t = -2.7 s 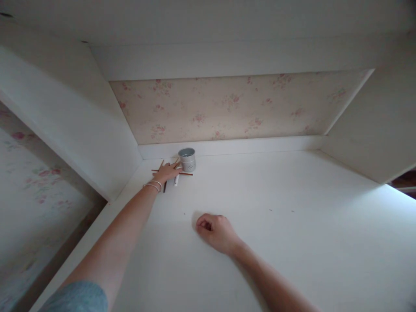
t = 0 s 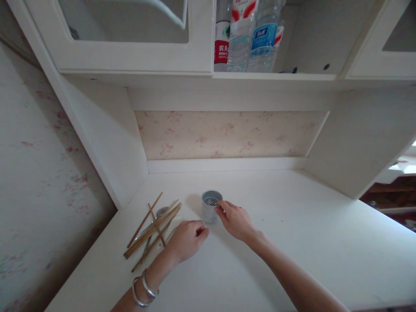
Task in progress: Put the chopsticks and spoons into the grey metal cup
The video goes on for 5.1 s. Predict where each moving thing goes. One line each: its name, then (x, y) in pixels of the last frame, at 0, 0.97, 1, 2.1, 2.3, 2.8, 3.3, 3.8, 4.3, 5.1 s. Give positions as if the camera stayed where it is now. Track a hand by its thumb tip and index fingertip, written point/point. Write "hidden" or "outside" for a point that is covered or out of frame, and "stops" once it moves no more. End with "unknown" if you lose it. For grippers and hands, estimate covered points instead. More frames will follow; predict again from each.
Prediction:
wooden chopstick: (157, 225) (157, 225) (157, 225) (178, 186) (193, 165) (208, 181) (209, 180) (213, 182) stops
left hand: (208, 229)/(205, 239) (206, 228)/(202, 237) (201, 222)/(197, 231) (178, 174)/(177, 180) (195, 156)/(194, 163) (213, 177)/(212, 183) (213, 187)/(208, 181) (220, 214)/(208, 194) (217, 215)/(208, 199) (218, 217)/(209, 202)
right hand: (218, 208)/(216, 206) (225, 218)/(225, 207) (225, 218)/(225, 208) (224, 221)/(223, 209) (225, 221)/(224, 209) (225, 221)/(223, 209) (225, 222)/(223, 209) (222, 210)/(221, 209) (157, 228)/(157, 224) (158, 229)/(157, 227)

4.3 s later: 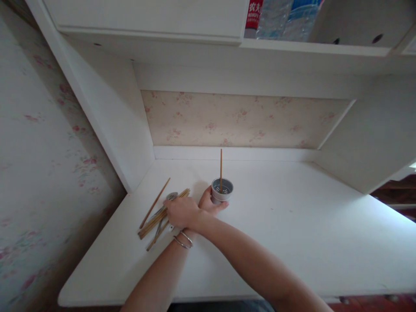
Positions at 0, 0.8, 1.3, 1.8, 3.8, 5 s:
wooden chopstick: (162, 214) (164, 215) (168, 216) (224, 165) (232, 175) (232, 175)
wooden chopstick: hidden hidden (165, 209) (165, 209) (165, 209) (220, 153)
left hand: (228, 203)/(219, 187) (230, 204)/(220, 189) (229, 204)/(219, 190) (230, 203)/(224, 189) (220, 206)/(217, 190) (223, 153)/(220, 152)
right hand: (169, 212)/(168, 208) (169, 212)/(168, 211) (175, 210)/(172, 206) (224, 175)/(217, 168) (227, 197)/(230, 182) (227, 198)/(229, 184)

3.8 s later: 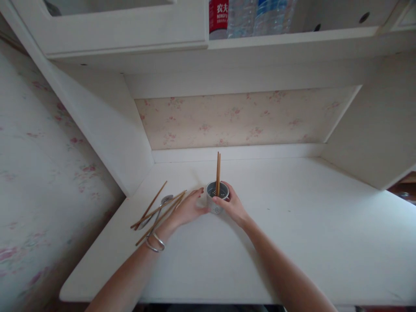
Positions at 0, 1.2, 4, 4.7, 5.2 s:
wooden chopstick: (160, 210) (204, 154) hidden hidden hidden
wooden chopstick: (161, 218) hidden (167, 207) (230, 168) (219, 178)
left hand: (208, 207)/(207, 191) (205, 154)/(205, 153) (218, 195)/(216, 188) stops
right hand: (214, 198)/(219, 183) (214, 199)/(218, 185) (170, 202)/(170, 200) (229, 167)/(230, 159) (221, 175)/(219, 179)

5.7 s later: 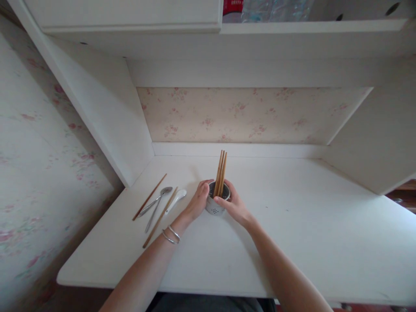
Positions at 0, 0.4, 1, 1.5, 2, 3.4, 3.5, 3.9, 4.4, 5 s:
wooden chopstick: (150, 197) (151, 195) (167, 163) (216, 163) (216, 172) stops
wooden chopstick: (161, 218) (161, 218) (161, 218) (161, 218) (161, 218) (159, 217) (159, 218) (161, 211) (213, 167) (228, 172)
left hand: (207, 183)/(214, 181) (166, 183)/(163, 183) (169, 155)/(168, 157) (217, 156)/(216, 157) (217, 175)/(217, 177) (224, 207)/(219, 188) (224, 206)/(219, 188) (223, 209)/(219, 189) stops
right hand: (215, 198)/(221, 180) (216, 197)/(221, 181) (215, 197)/(220, 181) (215, 198)/(220, 181) (216, 197)/(219, 180) (161, 207)/(164, 204) (163, 205)/(165, 202) (163, 198)/(165, 197) (220, 158)/(235, 141) (230, 170)/(227, 167)

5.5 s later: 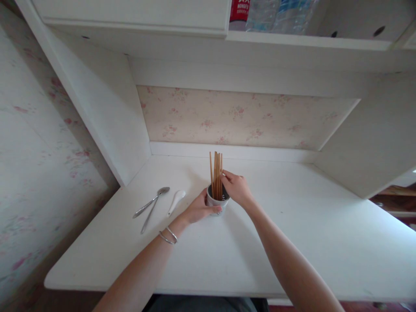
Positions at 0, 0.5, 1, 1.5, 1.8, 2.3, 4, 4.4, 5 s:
grey metal cup: (218, 199) (217, 200) (219, 198) (219, 197) (218, 198) (220, 197) (219, 197) (219, 196) (229, 192)
round metal spoon: (151, 211) (151, 211) (151, 211) (159, 196) (164, 191) (215, 169) (212, 179) stops
oval metal spoon: (152, 201) (152, 201) (152, 201) (152, 201) (152, 201) hidden (150, 207) (151, 213) (195, 171)
left hand: (223, 210)/(220, 189) (222, 208)/(221, 186) (190, 202)/(191, 195) (158, 199)/(156, 201) (166, 190)/(165, 193) (215, 164)/(212, 167) (224, 206)/(216, 187) stops
right hand: (224, 176)/(219, 175) (219, 185)/(219, 176) (213, 204)/(228, 178) (213, 204)/(225, 180) (213, 204)/(225, 180) (213, 204)/(226, 180) (150, 206)/(154, 204) (155, 204)/(157, 202) (192, 171)/(200, 164)

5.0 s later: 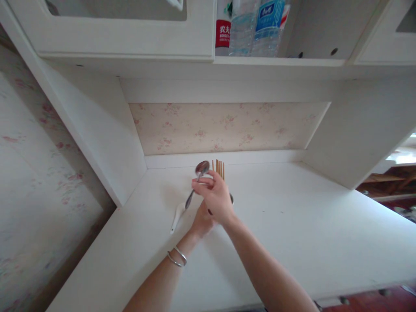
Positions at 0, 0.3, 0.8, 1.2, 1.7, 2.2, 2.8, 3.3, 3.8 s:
grey metal cup: (231, 199) (222, 206) (223, 206) (223, 205) (224, 207) (224, 207) (225, 208) (225, 208) (241, 191)
wooden chopstick: (213, 166) (213, 166) (213, 166) (213, 166) (213, 166) (213, 166) (213, 166) (213, 166) (241, 164)
round metal spoon: (212, 188) (212, 188) (212, 188) (212, 188) (212, 188) (212, 188) (212, 188) (212, 188) (235, 172)
oval metal spoon: (197, 183) (239, 178) (231, 193) (234, 194) (234, 194) (234, 194) (234, 194) (234, 194) (254, 181)
white ceramic spoon: (177, 216) (177, 216) (177, 216) (177, 216) (181, 213) (190, 198) (223, 188) (223, 200) (241, 181)
left hand: (227, 214)/(219, 197) (229, 215)/(220, 195) (230, 214)/(219, 195) (228, 220)/(220, 196) (185, 213)/(179, 209) (192, 192)/(190, 192) (220, 182)/(217, 181) (216, 193)/(213, 190) (208, 202)/(208, 206)
right hand: (194, 184)/(200, 175) (238, 173)/(238, 173) (228, 190)/(229, 186) (220, 209)/(224, 186) (221, 208)/(222, 188) (220, 209)/(222, 188) (219, 209)/(222, 188) (219, 212)/(222, 189) (234, 192)/(236, 180)

